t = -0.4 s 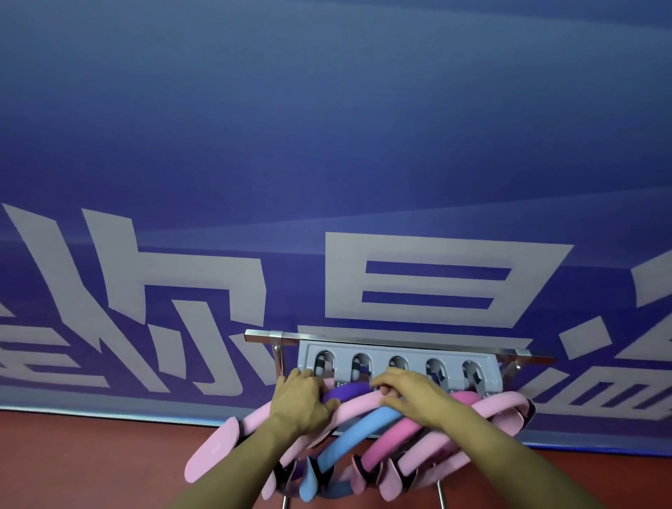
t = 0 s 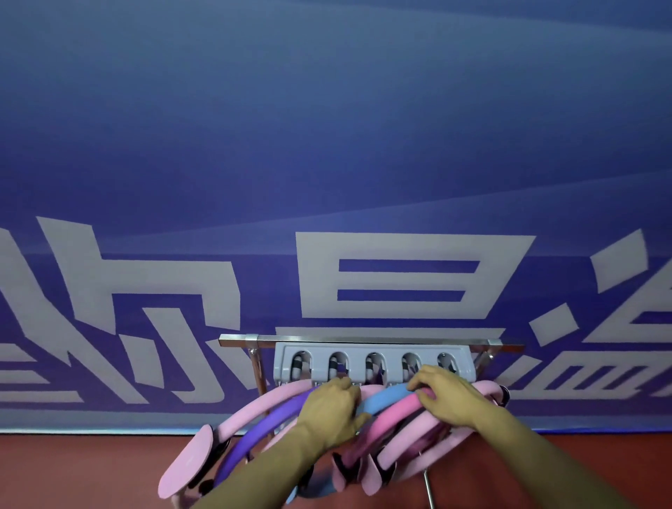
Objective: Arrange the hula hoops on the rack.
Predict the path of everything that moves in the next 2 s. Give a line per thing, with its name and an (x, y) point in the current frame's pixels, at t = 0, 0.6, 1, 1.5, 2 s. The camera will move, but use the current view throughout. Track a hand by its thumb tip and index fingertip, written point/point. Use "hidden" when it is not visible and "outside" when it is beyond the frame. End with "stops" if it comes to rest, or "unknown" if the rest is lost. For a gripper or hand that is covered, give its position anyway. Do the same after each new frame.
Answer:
blue pilates ring: (352, 436) (370, 430) (379, 429) (367, 436) (356, 440)
hot pink pilates ring: (391, 430) (401, 429) (406, 423) stops
left hand: (366, 411)/(350, 401) (391, 401)/(374, 385) (396, 406)/(400, 389) (406, 416)/(406, 398) (403, 419)/(402, 398)
right hand: (422, 393)/(410, 390) (431, 402)/(419, 389) (469, 408)/(451, 390) (475, 402)/(460, 396) (474, 405)/(458, 389)

